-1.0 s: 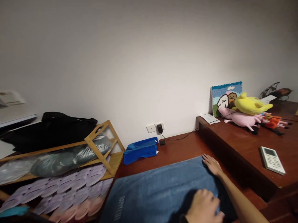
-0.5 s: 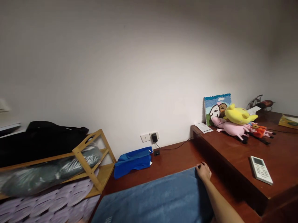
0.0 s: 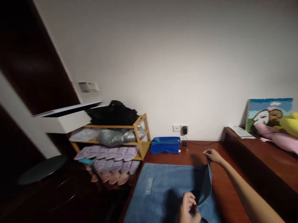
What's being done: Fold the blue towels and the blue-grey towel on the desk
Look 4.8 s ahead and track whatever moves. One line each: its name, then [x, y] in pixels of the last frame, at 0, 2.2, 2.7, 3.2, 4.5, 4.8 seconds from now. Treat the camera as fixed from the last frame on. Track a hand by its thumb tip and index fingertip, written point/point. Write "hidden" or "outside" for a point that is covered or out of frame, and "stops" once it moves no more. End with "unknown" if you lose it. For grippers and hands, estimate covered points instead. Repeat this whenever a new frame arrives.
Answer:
blue-grey towel: [170, 192] [150, 195] [153, 194] [170, 211] [207, 218] [193, 191]
right hand: [203, 153]/[203, 155] [143, 165]/[145, 163] [173, 156]/[173, 151] [211, 163]/[206, 156] [259, 162]/[259, 153] [186, 139]/[186, 137]

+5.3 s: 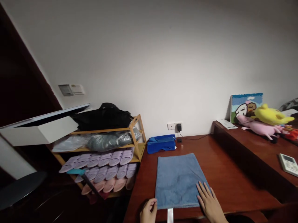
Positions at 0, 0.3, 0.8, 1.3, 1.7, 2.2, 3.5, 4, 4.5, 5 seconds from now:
left hand: [157, 199]/[157, 201] [156, 203]/[157, 204] [158, 203]/[161, 197] [187, 200]/[184, 185] [161, 205]/[161, 192] [169, 194]/[168, 183] [176, 171]/[175, 164] [178, 164]/[178, 157] [167, 163]/[165, 157] [166, 163]/[164, 157]
right hand: [197, 196]/[195, 185] [202, 196]/[201, 184] [203, 190]/[201, 179] [199, 191]/[200, 180] [199, 193]/[199, 182] [197, 189]/[199, 179] [189, 162]/[187, 156] [189, 162]/[192, 156] [189, 162]/[193, 156] [188, 162]/[190, 156]

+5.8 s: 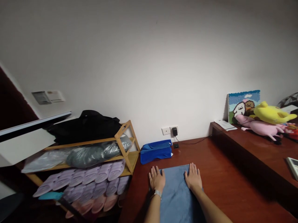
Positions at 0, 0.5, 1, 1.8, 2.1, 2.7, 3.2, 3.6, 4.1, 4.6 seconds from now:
blue-grey towel: [176, 195] [175, 196] [174, 197] [175, 200] [175, 201] [170, 194] [175, 201] [175, 201] [174, 196] [176, 200]
left hand: [163, 171]/[158, 166] [160, 175]/[157, 168] [155, 177]/[153, 170] [161, 187]/[155, 179] [160, 188]/[155, 179] [189, 202]/[185, 188] [161, 217]/[157, 201] [162, 217]/[158, 201] [179, 222]/[176, 203] outside/[154, 216]
right hand: [187, 171]/[191, 164] [187, 171]/[191, 164] [187, 175]/[191, 168] [188, 178]/[192, 169] [189, 192]/[191, 181] [191, 196]/[191, 183] [194, 206]/[195, 192] [197, 213]/[198, 198] [197, 212]/[198, 197] [199, 222]/[200, 203]

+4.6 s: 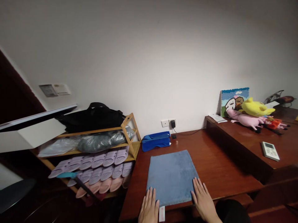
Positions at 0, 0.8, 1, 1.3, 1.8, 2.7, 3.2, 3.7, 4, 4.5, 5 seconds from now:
blue-grey towel: [172, 177] [171, 177] [172, 177] [171, 177] [166, 176] [171, 179] [172, 177] [171, 177] [171, 176] [171, 175] [172, 177]
left hand: [155, 202]/[155, 189] [157, 199]/[154, 186] [153, 202]/[150, 188] [154, 202]/[151, 188] [181, 171]/[178, 164] [156, 175]/[151, 168] [171, 160]/[166, 156] [159, 163]/[154, 159] [159, 161]/[154, 157] [170, 157]/[166, 152] [160, 160]/[156, 155]
right hand: [190, 191]/[192, 179] [191, 192]/[192, 180] [191, 191]/[191, 179] [187, 174]/[188, 166] [187, 175]/[188, 166] [182, 161]/[183, 155] [182, 161]/[184, 155] [180, 157]/[181, 151] stops

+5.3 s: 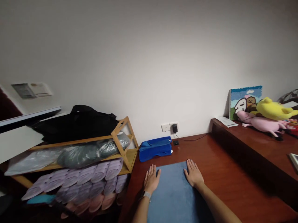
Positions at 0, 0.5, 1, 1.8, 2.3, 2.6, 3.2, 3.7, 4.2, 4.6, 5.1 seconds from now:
blue-grey towel: [173, 193] [167, 191] [176, 200] [176, 199] [174, 198] [174, 199] [171, 199] [175, 199] [176, 198] [173, 199] [175, 199]
left hand: [159, 171]/[155, 166] [185, 170]/[182, 162] [158, 175]/[153, 168] [176, 172]/[174, 163] [156, 179]/[151, 172] [155, 180]/[151, 173] [192, 191]/[188, 178] [155, 211]/[151, 197] [160, 211]/[157, 195] [195, 222]/[193, 203] outside/[151, 213]
right hand: [184, 169]/[187, 161] [186, 170]/[187, 161] [185, 170]/[188, 161] [186, 171]/[188, 163] [187, 172]/[189, 163] [187, 175]/[189, 166] [193, 188]/[193, 176] [192, 187]/[193, 176] [197, 211]/[195, 196] [197, 211]/[194, 196] [199, 212]/[198, 196]

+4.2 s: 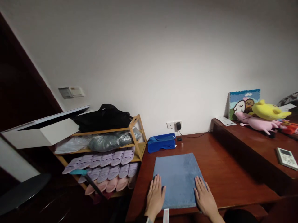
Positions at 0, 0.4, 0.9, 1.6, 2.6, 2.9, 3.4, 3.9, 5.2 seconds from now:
left hand: [164, 187]/[162, 176] [192, 197]/[191, 183] [159, 204]/[157, 190] [195, 199]/[194, 185] [160, 200]/[159, 187] [188, 178]/[186, 169] [158, 180]/[153, 173] [157, 180]/[154, 173] [160, 172]/[157, 165]
right hand: [194, 190]/[194, 180] [194, 190]/[193, 180] [196, 191]/[196, 181] [197, 197]/[195, 186] [192, 178]/[193, 170] [192, 178]/[193, 170] [192, 178]/[193, 170] [190, 168]/[191, 161] [189, 163]/[190, 156]

